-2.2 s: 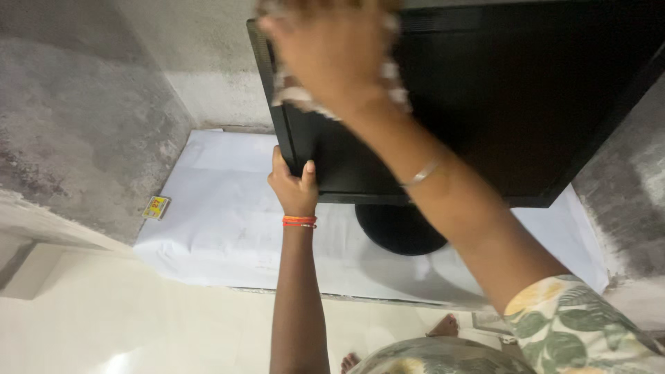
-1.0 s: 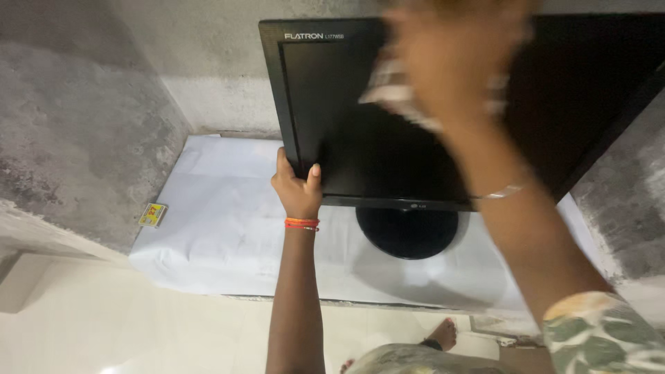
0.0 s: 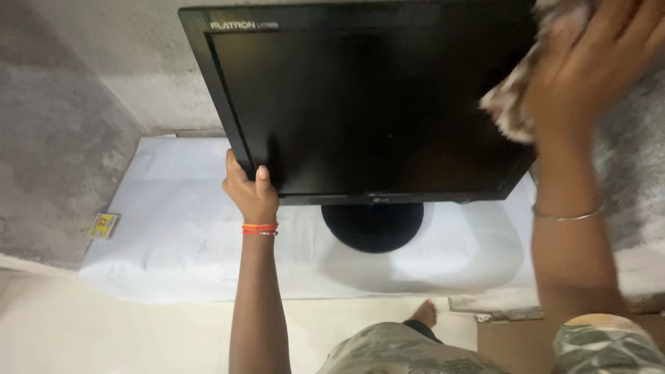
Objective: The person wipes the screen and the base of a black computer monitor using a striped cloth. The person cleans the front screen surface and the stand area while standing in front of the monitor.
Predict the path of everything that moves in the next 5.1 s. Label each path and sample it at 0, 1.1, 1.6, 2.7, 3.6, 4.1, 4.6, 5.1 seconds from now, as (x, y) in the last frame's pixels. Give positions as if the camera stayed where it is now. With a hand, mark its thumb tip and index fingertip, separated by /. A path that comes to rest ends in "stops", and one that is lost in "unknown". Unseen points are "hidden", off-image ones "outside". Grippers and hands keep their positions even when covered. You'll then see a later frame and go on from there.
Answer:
brown and white striped cloth: (535, 78) (353, 141) (446, 141) (500, 145) (511, 83) (519, 135) (528, 127) (509, 160)
left hand: (263, 165)/(252, 152) (261, 175)/(253, 156) (266, 173)/(250, 154) (265, 178)/(254, 156) (269, 173)/(246, 148) (268, 173)/(255, 154) (277, 168)/(242, 147) (274, 170)/(248, 152)
right hand: (552, 46)/(608, 7) (334, 153)/(339, 114) (397, 146)/(427, 107) (458, 152)/(497, 123) (506, 43)/outside (565, 100)/(587, 78) (589, 89)/(580, 70) (545, 127)/(532, 136)

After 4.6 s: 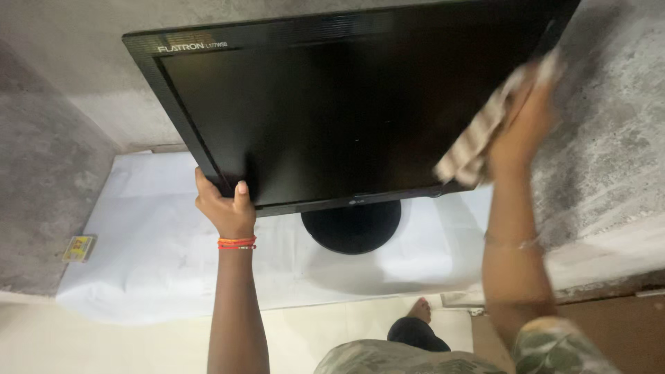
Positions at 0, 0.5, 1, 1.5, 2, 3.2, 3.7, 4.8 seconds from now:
brown and white striped cloth: (490, 125) (478, 157) (506, 96) (484, 127) (332, 72) (466, 144) (304, 179) (350, 117)
left hand: (245, 180)/(211, 162) (241, 182)/(217, 166) (244, 181)/(216, 164) (245, 182)/(210, 162) (240, 186)/(216, 165) (205, 183)/(229, 182) (207, 187)/(220, 166) (222, 185)/(222, 170)
right hand: (541, 86)/(534, 68) (508, 124)/(497, 133) (526, 58)/(566, 35) (521, 98)/(547, 72) (294, 17)/outside (429, 142)/(472, 108) (267, 204)/(280, 167) (283, 137)/(313, 80)

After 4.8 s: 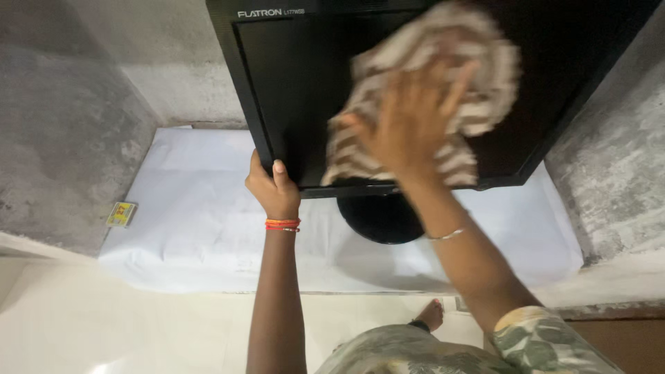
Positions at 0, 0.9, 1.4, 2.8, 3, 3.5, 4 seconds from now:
brown and white striped cloth: (426, 99) (441, 178) (433, 215) (569, 195) (568, 218) (498, 314) (429, 314)
black computer monitor: (410, 96) (409, 100) (406, 100) (427, 112) (438, 117) (498, 173) (444, 157)
left hand: (278, 160)/(272, 147) (269, 164)/(277, 159) (273, 160)/(278, 160) (280, 121)/(285, 119) (291, 105)/(278, 106) (439, 185)/(427, 137) (376, 260)/(377, 198)
right hand: (347, 116)/(398, 57) (419, 200)/(429, 199) (401, 234)/(397, 208) (544, 172)/(560, 156) (543, 201)/(571, 184) (477, 250)/(480, 218) (399, 303)/(406, 280)

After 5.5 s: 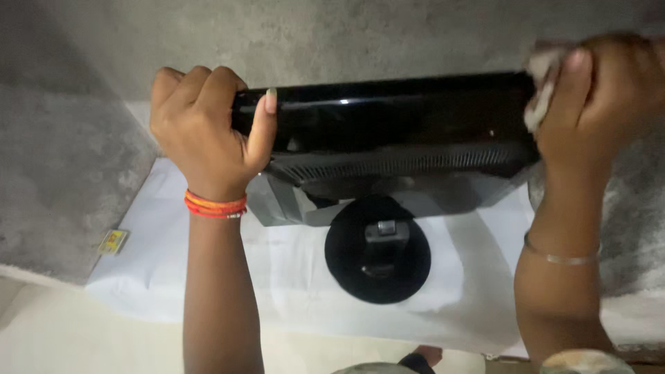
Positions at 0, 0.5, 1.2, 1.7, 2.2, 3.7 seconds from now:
brown and white striped cloth: (556, 85) (406, 125) (577, 77) (480, 142) (324, 188) (513, 144)
black computer monitor: (390, 145) (406, 149) (390, 146) (402, 152) (408, 160) (397, 150)
left hand: (271, 97)/(239, 107) (275, 129)/(237, 105) (261, 150)/(238, 101) (273, 149)/(235, 101) (265, 162)/(233, 115) (288, 143)/(233, 106)
right hand: (573, 66)/(572, 79) (342, 105)/(363, 84) (588, 94)/(586, 53) (429, 186)/(455, 130) (281, 215)/(272, 182) (477, 177)/(501, 125)

